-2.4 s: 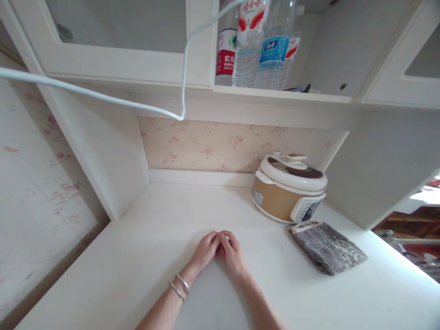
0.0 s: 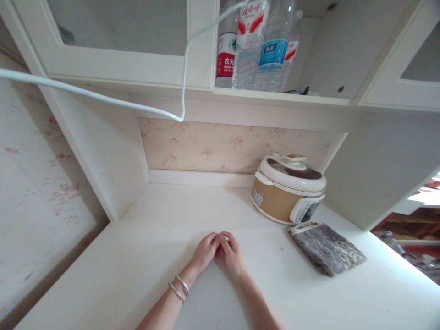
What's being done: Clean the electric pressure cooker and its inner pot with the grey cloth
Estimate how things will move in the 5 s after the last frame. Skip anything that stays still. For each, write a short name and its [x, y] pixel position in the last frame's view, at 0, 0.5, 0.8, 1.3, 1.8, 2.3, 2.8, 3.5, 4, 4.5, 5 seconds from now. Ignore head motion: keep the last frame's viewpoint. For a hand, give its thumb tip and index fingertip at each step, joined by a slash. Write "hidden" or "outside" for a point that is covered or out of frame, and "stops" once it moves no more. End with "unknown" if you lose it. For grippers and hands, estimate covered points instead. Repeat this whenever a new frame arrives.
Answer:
gold and white pressure cooker: [285, 197] [285, 197] [285, 197] [285, 197] [285, 197] [285, 197] [290, 195] [271, 197] [206, 196] [173, 195] [171, 192]
white and brown cooker lid: [293, 172] [293, 172] [293, 172] [293, 172] [293, 172] [293, 172] [293, 171] [275, 171] [206, 169] [170, 168] [170, 165]
grey patterned cloth: [327, 248] [327, 248] [327, 248] [327, 248] [327, 248] [327, 248] [327, 248] [327, 248] [327, 248] [327, 248] [306, 236]
left hand: [222, 235]/[225, 243] [222, 235]/[224, 244] [222, 235]/[224, 244] [221, 235]/[225, 243] [222, 236]/[224, 244] [230, 241]/[231, 242] [270, 177]/[270, 186] [244, 170]/[244, 176] [177, 168]/[174, 172] [134, 169]/[135, 176] [164, 233]/[165, 239]
right hand: [221, 236]/[217, 239] [221, 236]/[217, 238] [221, 236]/[217, 238] [221, 235]/[217, 238] [221, 236]/[217, 238] [244, 242]/[238, 243] [320, 275]/[314, 271] [307, 274]/[302, 273] [300, 274]/[295, 272] [298, 267]/[295, 264] [293, 248]/[289, 233]

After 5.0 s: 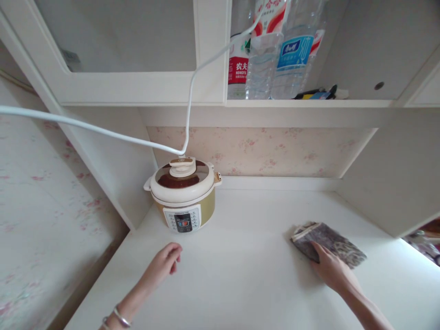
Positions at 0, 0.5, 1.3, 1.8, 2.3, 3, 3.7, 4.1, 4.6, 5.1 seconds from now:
grey patterned cloth: [328, 246] [207, 258] [161, 269] [161, 275] [163, 275] [153, 281] stops
left hand: [182, 249]/[183, 253] [215, 288]/[219, 252] [160, 287]/[161, 277] [161, 286]/[161, 267] [158, 283]/[163, 271] [225, 265]/[225, 259] [248, 255]/[246, 253] [245, 255]/[244, 253] [247, 256]/[247, 254] [243, 263]/[246, 254]
right hand: [314, 260]/[308, 242] [225, 280]/[211, 273] [218, 266]/[213, 249] [193, 242]/[208, 214] unknown

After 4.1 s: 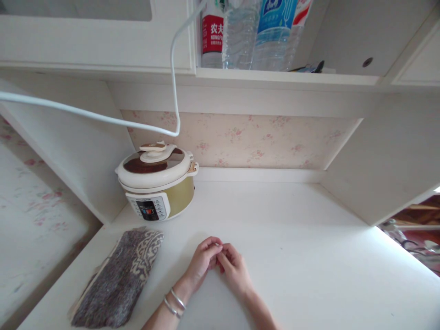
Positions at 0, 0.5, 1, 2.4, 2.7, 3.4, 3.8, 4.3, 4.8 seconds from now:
left hand: [222, 247]/[222, 245] [224, 248]/[224, 246] [219, 256]/[224, 246] stops

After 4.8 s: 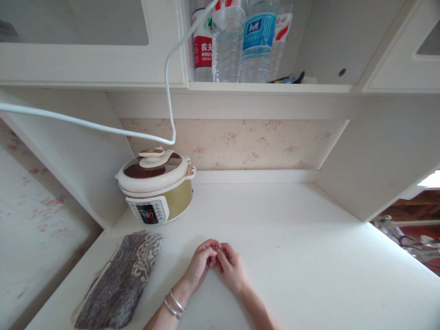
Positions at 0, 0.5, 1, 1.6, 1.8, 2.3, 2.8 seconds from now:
gold and white pressure cooker: [157, 196] [157, 196] [157, 196] [159, 197] [173, 198] [218, 199] [220, 197]
white and brown cooker lid: [153, 168] [153, 168] [153, 168] [153, 169] [167, 168] [218, 169] [218, 169]
left hand: [216, 253]/[220, 248] [213, 253]/[217, 248] [213, 252]/[217, 248] [216, 251]/[220, 252] [217, 250]/[221, 251] [217, 244]/[217, 240] [203, 227]/[202, 220]
right hand: [218, 249]/[214, 253] [216, 246]/[213, 253] [201, 184]/[206, 179] [188, 170]/[194, 168] [201, 172]/[209, 168] [249, 167]/[252, 166] [218, 151]/[219, 147]

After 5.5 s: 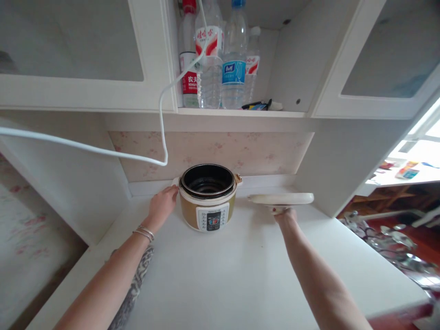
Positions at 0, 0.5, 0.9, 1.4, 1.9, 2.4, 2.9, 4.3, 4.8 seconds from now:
white and brown cooker lid: hidden [262, 196] [259, 197] [262, 203] [264, 206] [258, 198] [262, 202] [258, 205] [258, 205]
grey patterned cloth: [137, 284] [137, 284] [137, 284] [137, 284] [137, 284] [95, 304] [110, 298] [173, 266] [206, 270]
left hand: [177, 192]/[180, 188] [177, 191]/[179, 188] [177, 192]/[179, 188] [177, 196]/[180, 188] [175, 233]/[176, 222] [138, 289]/[128, 276] [142, 288]/[140, 275] [174, 256]/[178, 249] [202, 255]/[217, 251]

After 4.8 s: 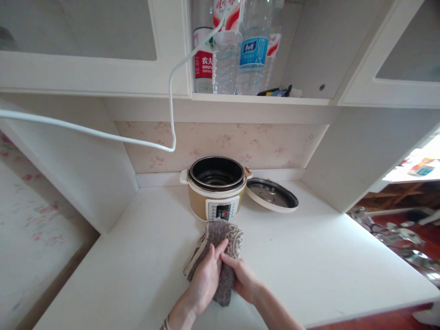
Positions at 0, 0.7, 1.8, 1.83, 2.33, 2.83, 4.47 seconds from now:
gold and black inner pot: [217, 173] [217, 174] [214, 155] [212, 150] [146, 170] [140, 232] [150, 235]
grey patterned cloth: [216, 259] [246, 256] [246, 256] [246, 256] [246, 256] [246, 256] [231, 266]
left hand: [214, 246]/[229, 242] [196, 174]/[190, 175] [195, 155]/[192, 158] [193, 152]/[190, 155] [109, 184]/[95, 194] [99, 264]/[86, 274] unknown
right hand: [221, 256]/[215, 250] [257, 231]/[262, 221] [241, 147]/[241, 151] [241, 143]/[241, 147] [187, 157]/[192, 161] [170, 219]/[176, 221] [230, 252]/[230, 251]

